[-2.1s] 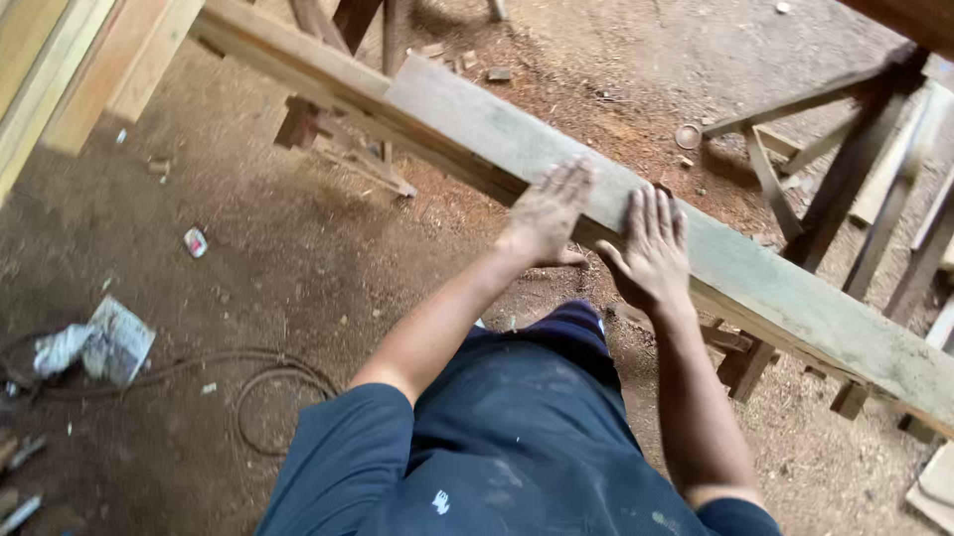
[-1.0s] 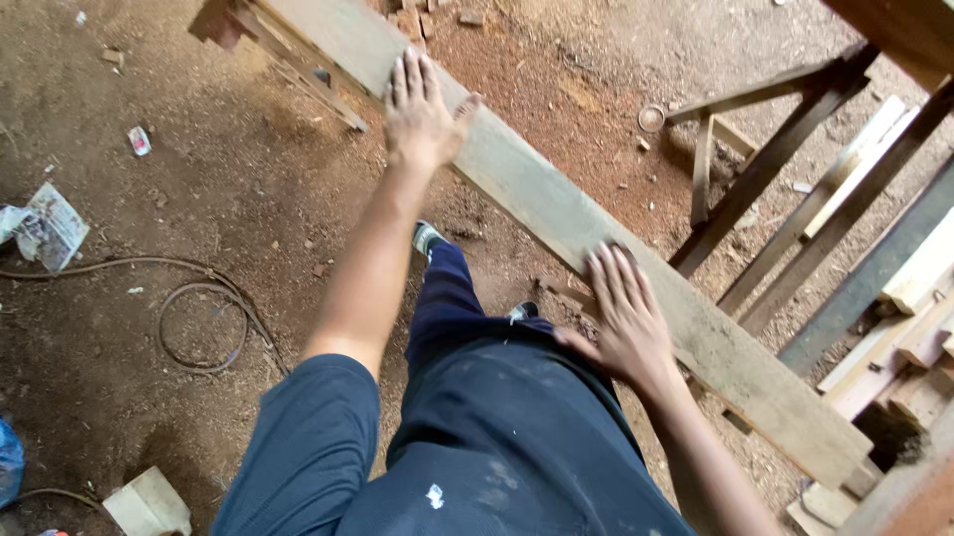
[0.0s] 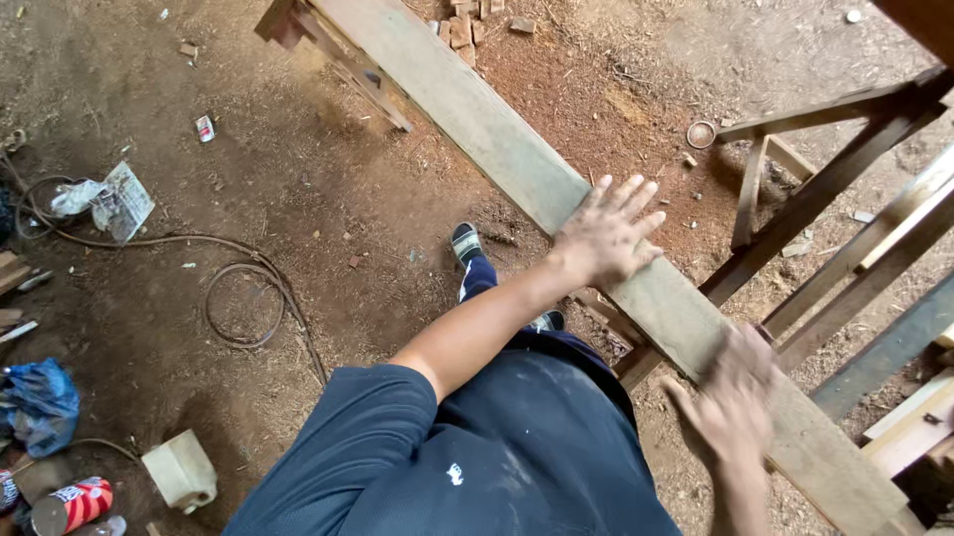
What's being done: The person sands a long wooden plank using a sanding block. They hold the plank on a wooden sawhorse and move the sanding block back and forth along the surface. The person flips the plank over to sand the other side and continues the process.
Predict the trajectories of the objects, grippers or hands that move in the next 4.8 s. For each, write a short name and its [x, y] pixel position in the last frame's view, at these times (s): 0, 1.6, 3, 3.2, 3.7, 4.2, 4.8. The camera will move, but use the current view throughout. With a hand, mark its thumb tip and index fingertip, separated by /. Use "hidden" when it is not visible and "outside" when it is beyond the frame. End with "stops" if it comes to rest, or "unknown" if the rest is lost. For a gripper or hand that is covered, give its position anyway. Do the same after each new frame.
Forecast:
long wooden plank: [578, 216] hidden [572, 211] [576, 232] [556, 245] [561, 268] [556, 246]
small dark sanding block: [748, 345] [494, 68] [481, 113] [503, 176] [421, 129] [417, 132] [470, 191]
right hand: [665, 381]/[737, 328] [452, 158]/[478, 72] [437, 193]/[448, 107] [480, 255]/[485, 166] [410, 219]/[410, 129] [401, 219]/[400, 135] [466, 255]/[446, 199]

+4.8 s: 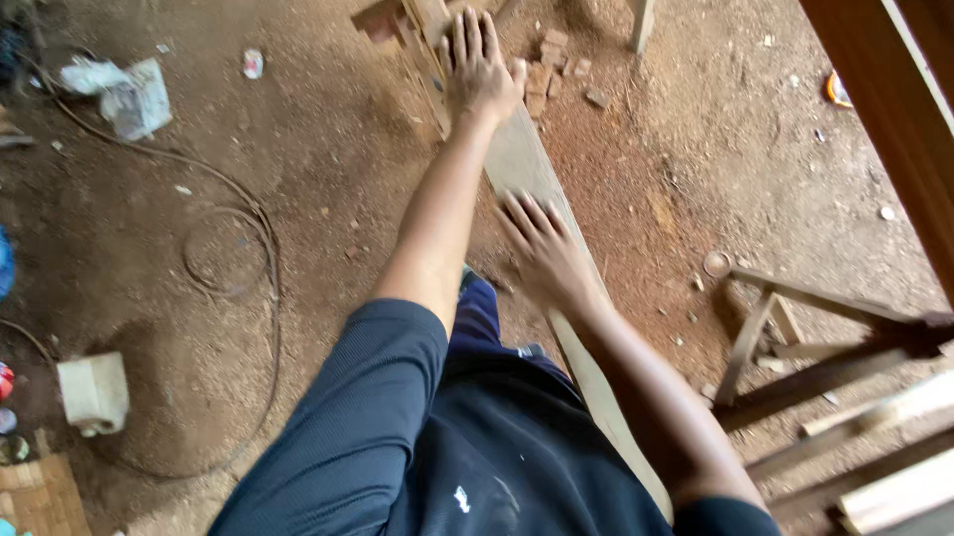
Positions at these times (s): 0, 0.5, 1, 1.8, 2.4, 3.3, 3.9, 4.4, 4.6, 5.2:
long wooden plank: [574, 283] [562, 275] [551, 267] [591, 306] [601, 309] [542, 225] [576, 223] [523, 244] [546, 234] [546, 241]
small dark sanding block: [525, 210] [535, 254] [543, 289] [714, 422] [694, 447] [679, 175] [602, 197] [596, 199] [566, 206] [589, 222]
right hand: [499, 266]/[501, 209] [494, 284]/[506, 256] [502, 320]/[512, 264] [631, 436]/[708, 396] [637, 474]/[709, 407] [628, 186]/[662, 132] [564, 249]/[587, 184] [577, 237]/[598, 186] [552, 252]/[574, 182] [573, 266]/[597, 198]

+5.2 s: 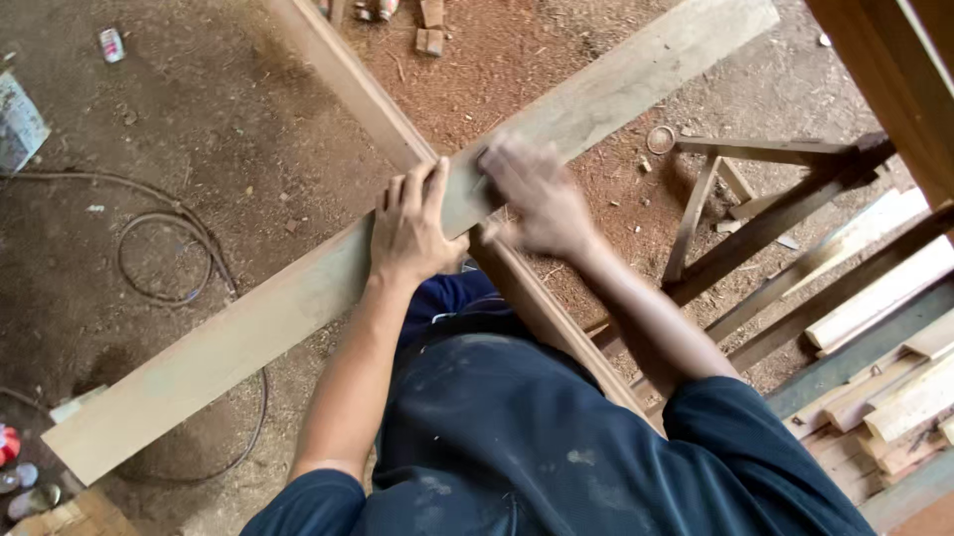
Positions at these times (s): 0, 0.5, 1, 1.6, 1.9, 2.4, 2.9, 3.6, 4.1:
long wooden plank: [465, 191] [477, 167] [488, 185] [468, 212] [473, 215] [454, 234] [449, 241] [472, 227] [462, 231]
small dark sanding block: [502, 164] [590, 71] [742, 12] [545, 154] [653, 85] [598, 137] [537, 201] [721, 69] [704, 73]
left hand: [466, 239]/[439, 156] [477, 230]/[427, 146] [509, 236]/[454, 151] [507, 246]/[456, 165] [504, 251]/[453, 173] [507, 255]/[467, 175] [503, 259]/[475, 174] [517, 252]/[477, 171] [516, 251]/[481, 165]
right hand: [493, 212]/[508, 136] [535, 140]/[576, 57] [604, 104]/[636, 31] [545, 192]/[554, 126] [589, 149]/[613, 82] [559, 181]/[590, 109] [525, 233]/[526, 171] [654, 113]/[702, 56] [635, 119]/[684, 45]

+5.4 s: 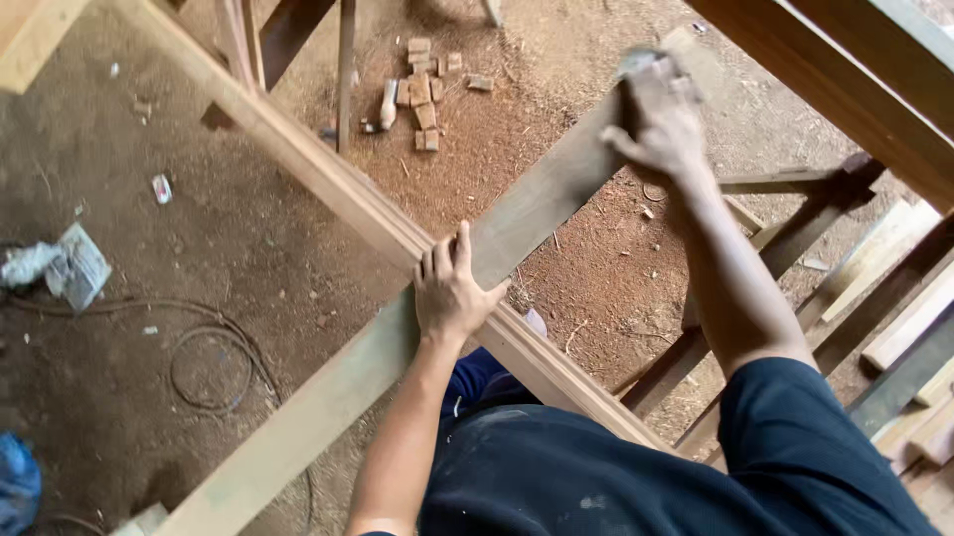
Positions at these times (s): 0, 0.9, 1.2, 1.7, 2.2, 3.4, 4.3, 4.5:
long wooden plank: [470, 261] [556, 210] [532, 214] [494, 236] [537, 172] [476, 201] [520, 217] [531, 210]
small dark sanding block: [647, 77] [564, 172] [585, 146] [409, 296] [497, 205] [415, 253] [474, 237] [379, 320]
left hand: [509, 286]/[463, 218] [535, 281]/[487, 205] [411, 362]/[346, 284] [384, 373]/[334, 324] [465, 288]/[413, 236] [372, 339]/[306, 299] [406, 363]/[322, 318] [399, 355]/[337, 321]
right hand: [592, 147]/[629, 75] [532, 180]/[549, 150] [553, 156]/[574, 137] [412, 333]/[399, 261] [524, 231]/[458, 178] [421, 248]/[389, 213] [426, 242]/[422, 182] [380, 332]/[356, 290]

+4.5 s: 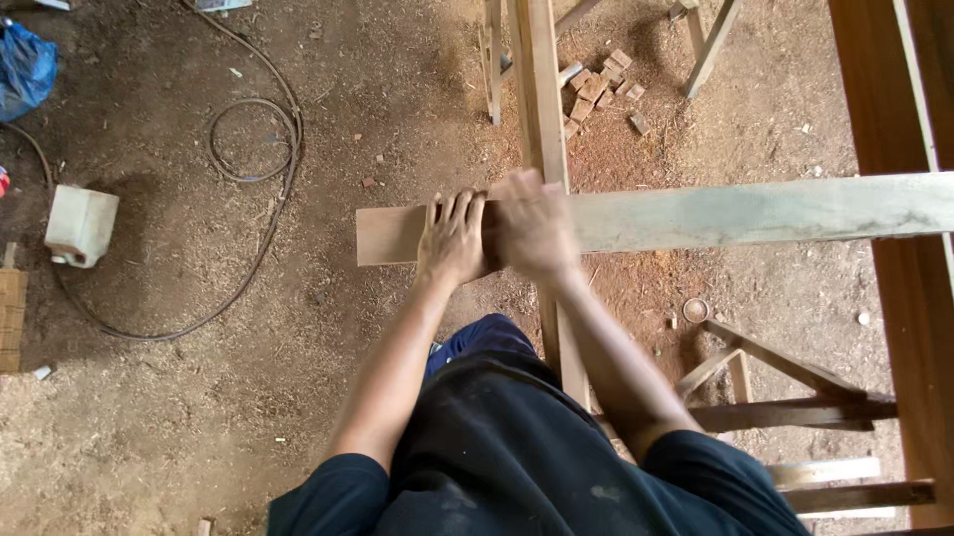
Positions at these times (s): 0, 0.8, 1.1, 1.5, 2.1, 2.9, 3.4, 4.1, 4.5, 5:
long wooden plank: [708, 214] [755, 214] [754, 217] [732, 219] [727, 218] [732, 220] [730, 189] [741, 238] [725, 242] [717, 232]
small dark sanding block: [519, 216] [585, 217] [564, 222] [669, 207] [597, 215] [506, 234] [660, 191] [572, 242] [405, 203] [436, 198]
left hand: [498, 256]/[474, 194] [475, 202]/[462, 211] [468, 201]/[457, 213] [465, 201]/[454, 218] [467, 201]/[456, 212] [469, 197]/[462, 206] [463, 182]/[455, 186] [579, 260]/[594, 232] [433, 220]/[434, 198] [454, 230]/[470, 200]
right hand: [512, 225]/[519, 179] [567, 226]/[577, 186] [549, 215]/[560, 175] [631, 188]/[638, 140] [578, 203]/[599, 160] [497, 236]/[513, 188] [641, 183]/[675, 146] [668, 187]/[698, 154] [654, 192]/[675, 177] [644, 182]/[666, 174]

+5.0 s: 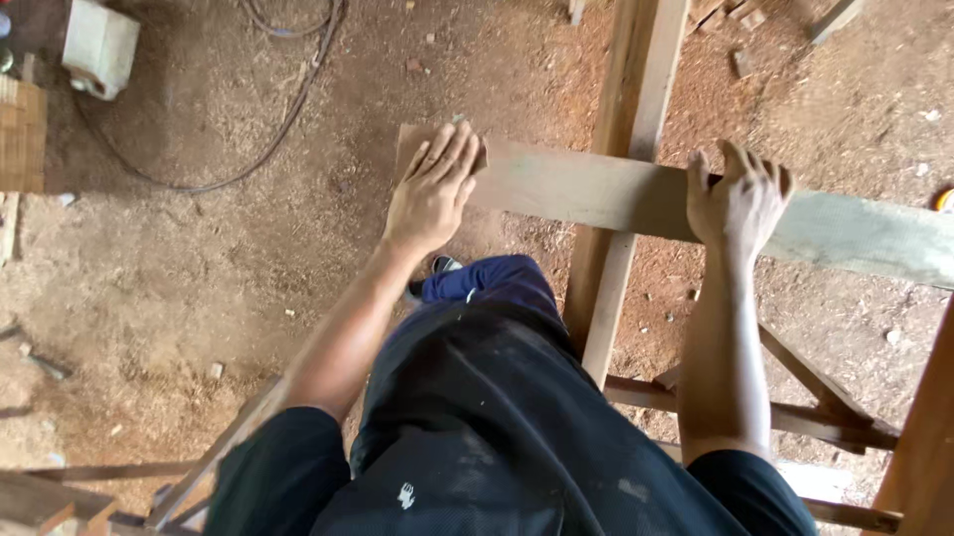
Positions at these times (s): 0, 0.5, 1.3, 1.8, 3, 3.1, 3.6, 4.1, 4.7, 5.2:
long wooden plank: [775, 220] [775, 220] [781, 246] [782, 245] [808, 238] [810, 236] [812, 242] [785, 240] [782, 247] [792, 224]
small dark sanding block: [459, 146] [444, 149] [625, 243] [640, 246] [673, 214] [752, 216] [586, 214] [862, 229] [715, 225] [603, 205]
left hand: [475, 184]/[497, 153] [461, 169]/[480, 152] [623, 261]/[638, 241] [631, 258]/[638, 245] [545, 192]/[524, 178] [543, 191]/[525, 178] [538, 186]/[526, 184] [535, 184]/[525, 186] [531, 183]/[522, 176] [535, 179]/[524, 169]
right hand: [700, 152]/[727, 145] [706, 152]/[730, 148] [695, 184]/[727, 153] [688, 182]/[720, 163] [651, 198]/[679, 156] [719, 188]/[763, 152] [559, 211]/[593, 160] [847, 199]/[904, 180] [676, 184]/[735, 153] [560, 187]/[590, 137]

